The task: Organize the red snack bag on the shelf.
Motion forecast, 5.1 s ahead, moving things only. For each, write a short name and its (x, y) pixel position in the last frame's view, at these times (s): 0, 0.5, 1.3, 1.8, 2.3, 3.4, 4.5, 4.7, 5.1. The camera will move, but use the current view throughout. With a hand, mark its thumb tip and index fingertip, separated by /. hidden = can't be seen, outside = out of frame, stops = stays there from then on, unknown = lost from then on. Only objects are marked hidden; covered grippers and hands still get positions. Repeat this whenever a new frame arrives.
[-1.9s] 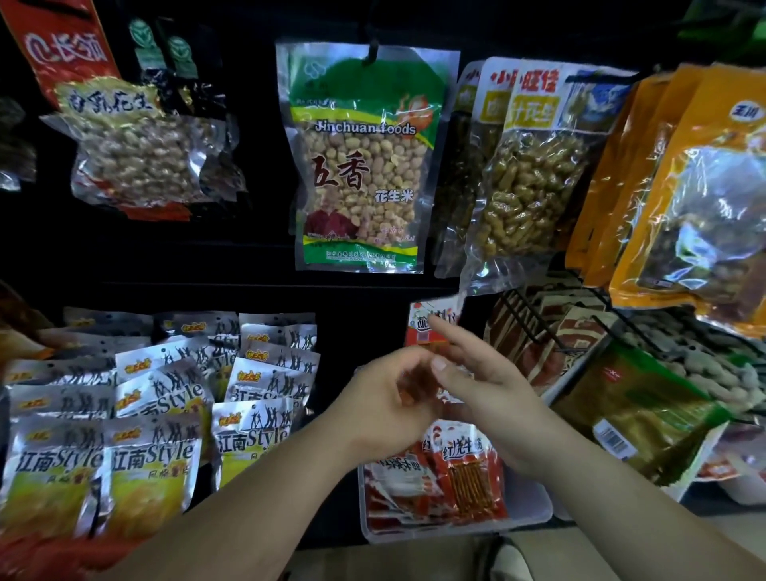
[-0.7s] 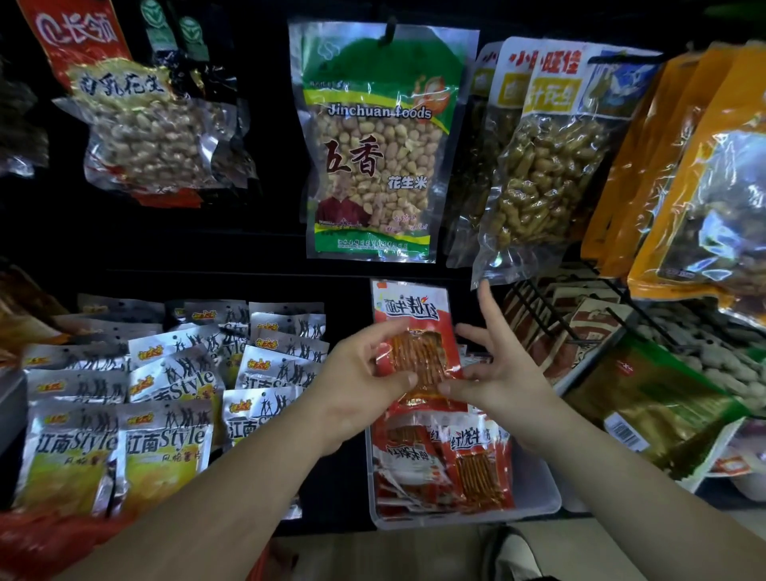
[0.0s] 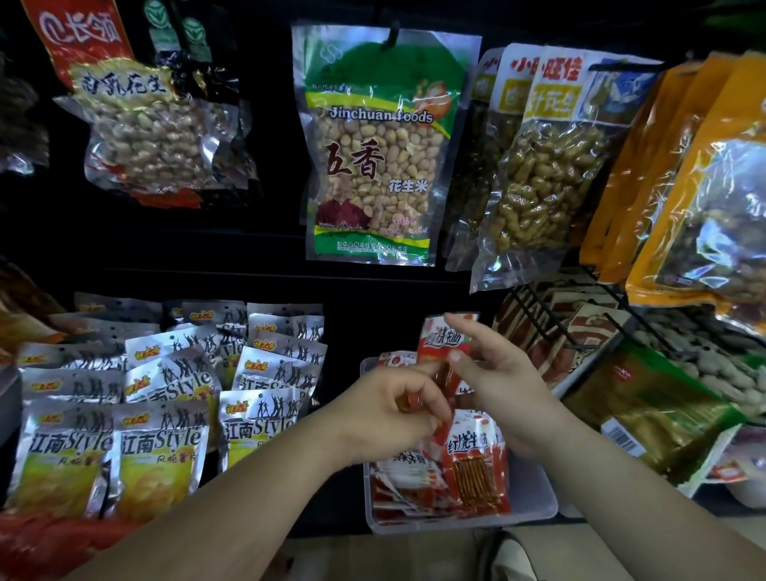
red snack packet: (438, 369) (415, 403) (395, 413) (398, 426) (398, 426) (398, 426) (398, 426) (398, 426) hidden
red snack packet: hidden hidden hidden (385, 386) (386, 373) (401, 386) (451, 352) stops
left hand: (437, 421)/(457, 422) (393, 383)/(395, 382) (366, 384)/(370, 362) (342, 387)/(344, 360) (352, 382)/(354, 363) (381, 342)/(370, 306) (436, 403)/(430, 334) (437, 402)/(428, 332) (449, 398)/(466, 354)
right hand: (447, 352)/(445, 315) (441, 377)/(433, 353) (420, 413)/(402, 405) (394, 384)/(384, 357) (403, 356)/(401, 358) (426, 355)/(410, 316) (452, 401)/(468, 313) (467, 407)/(459, 329) (462, 351)/(458, 310)

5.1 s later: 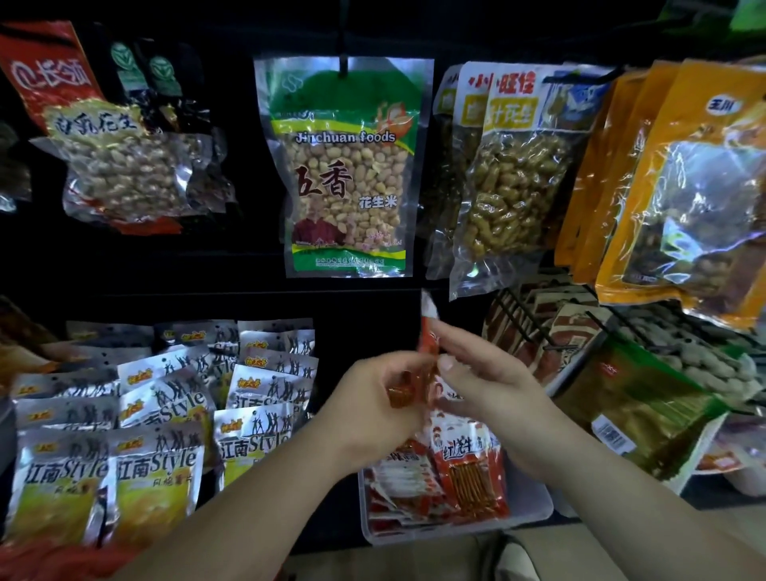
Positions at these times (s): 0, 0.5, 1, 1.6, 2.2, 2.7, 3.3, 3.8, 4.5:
red snack packet: (424, 365) (423, 424) (409, 378) (419, 381) (403, 404) (386, 427) (384, 421) (384, 421) hidden
red snack packet: hidden hidden hidden hidden hidden (385, 387) (386, 388) (381, 370) (415, 431)
left hand: (430, 406)/(445, 361) (410, 381)/(410, 346) (406, 399)/(404, 345) (439, 439)/(457, 421) (387, 386)/(400, 381) (360, 390)/(359, 370) (351, 391)/(350, 364) (362, 383)/(365, 374) (405, 404)/(404, 343)
right hand: (439, 359)/(433, 319) (431, 382)/(435, 324) (420, 419)/(423, 334) (421, 363)/(412, 321) (426, 376)/(419, 378) (406, 419)/(400, 419) (404, 386)/(401, 376) (384, 350)/(391, 337) (426, 374)/(416, 342)

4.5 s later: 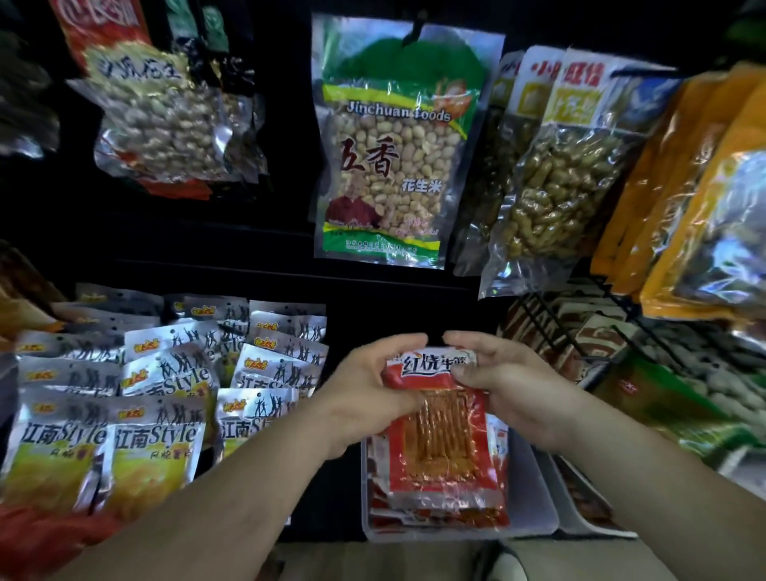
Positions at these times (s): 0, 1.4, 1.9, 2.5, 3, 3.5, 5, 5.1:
red snack packet: (438, 429) (453, 405) (453, 401) (430, 352) (456, 408) (423, 419) (393, 414) hidden
red snack packet: hidden hidden hidden hidden hidden hidden (393, 368) (393, 390)
left hand: (426, 401)/(430, 337) (434, 372)/(431, 329) (443, 427)/(455, 347) (429, 404)/(430, 326) (434, 411)/(451, 403) (409, 384)/(413, 354) (375, 374)/(377, 362) (382, 378)/(385, 361)
right hand: (450, 371)/(440, 338) (468, 378)/(467, 327) (478, 363)/(485, 324) (455, 370)/(461, 324) (456, 356)/(476, 304) (445, 386)/(437, 360) (407, 337)/(417, 328) (403, 345)/(412, 335)

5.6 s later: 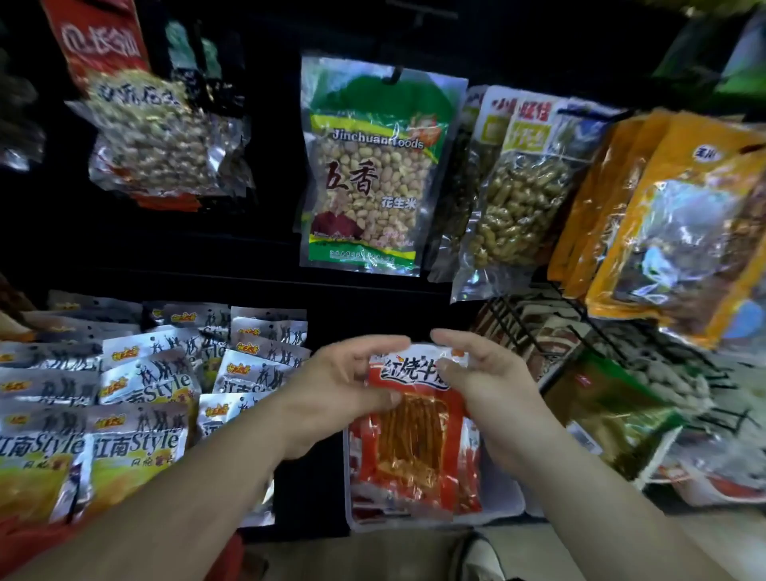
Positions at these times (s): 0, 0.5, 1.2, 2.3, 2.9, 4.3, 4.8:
red snack packet: (413, 426) (428, 385) (418, 355) (461, 400) (435, 356) (366, 407) (375, 404)
left hand: (398, 399)/(410, 343) (413, 388)/(413, 325) (404, 370)/(408, 333) (448, 383)/(435, 311) (420, 400)/(421, 340) (346, 382)/(350, 353) (396, 431)/(407, 409)
right hand: (436, 358)/(434, 328) (444, 355)/(453, 323) (426, 398)/(424, 343) (459, 353)/(459, 323) (435, 410)/(452, 313) (383, 408)/(373, 407) (447, 431)/(441, 411)

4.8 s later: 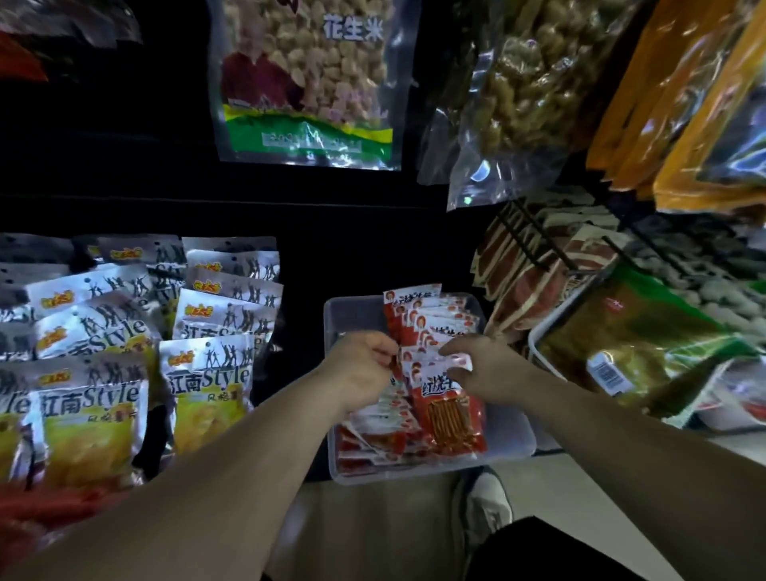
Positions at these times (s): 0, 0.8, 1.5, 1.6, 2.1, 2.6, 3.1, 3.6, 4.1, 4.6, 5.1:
red snack packet: (446, 410) (455, 400) (524, 421) (531, 406) (492, 322) (516, 378) (514, 374) (500, 337) (487, 345) (469, 412) (468, 410)
left hand: (385, 375)/(398, 349) (431, 381)/(429, 343) (498, 374)/(503, 304) (505, 393)/(504, 306) (480, 373)/(470, 270) (480, 352)/(492, 345) (496, 396)/(507, 320) (484, 397)/(464, 295) (460, 360)/(483, 323) (426, 386)/(438, 333) (429, 400)/(441, 349)
right hand: (447, 370)/(440, 348) (455, 351)/(462, 349) (518, 359)/(512, 314) (523, 338)/(522, 295) (493, 393)/(508, 297) (521, 332)/(527, 265) (526, 318)/(535, 274) (513, 387)/(525, 286) (506, 352)/(523, 286) (503, 388)/(498, 391) (480, 425)/(476, 437)

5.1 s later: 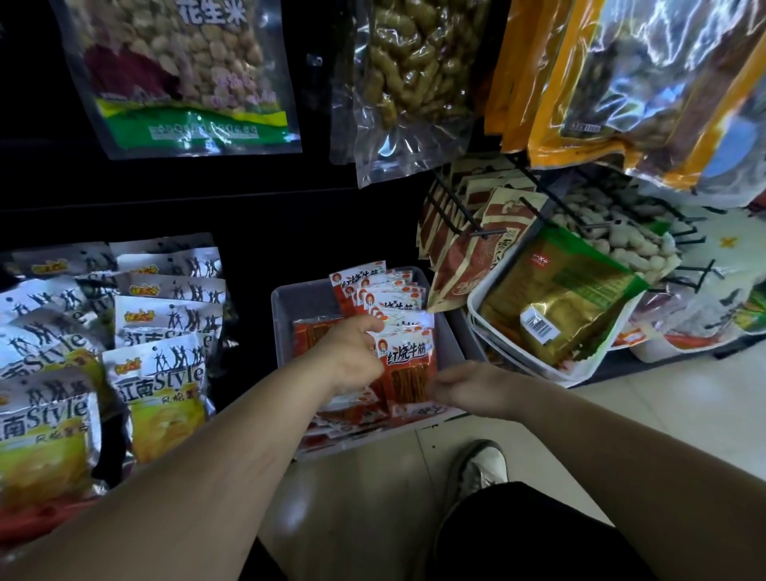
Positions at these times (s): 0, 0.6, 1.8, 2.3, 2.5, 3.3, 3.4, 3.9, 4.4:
red snack packet: (408, 375) (402, 390) stops
red snack packet: (401, 344) (400, 354) (390, 343) (395, 320) (400, 302) (419, 341) (413, 348) (414, 323) (379, 288)
left hand: (374, 371)/(383, 322) (360, 365)/(373, 325) (393, 307)/(393, 270) (400, 335)/(389, 260) (395, 359)/(395, 274) (395, 315)/(397, 279) (398, 317)/(396, 273) (400, 349)/(402, 295) (386, 353)/(390, 279)
right hand: (424, 387)/(424, 399) (407, 355)/(405, 331) (411, 304)/(416, 254) (410, 361)/(414, 274) (415, 345)/(418, 270) (436, 301)/(424, 252) (423, 312)/(413, 252) (427, 304)/(431, 267) (403, 325)/(411, 256)

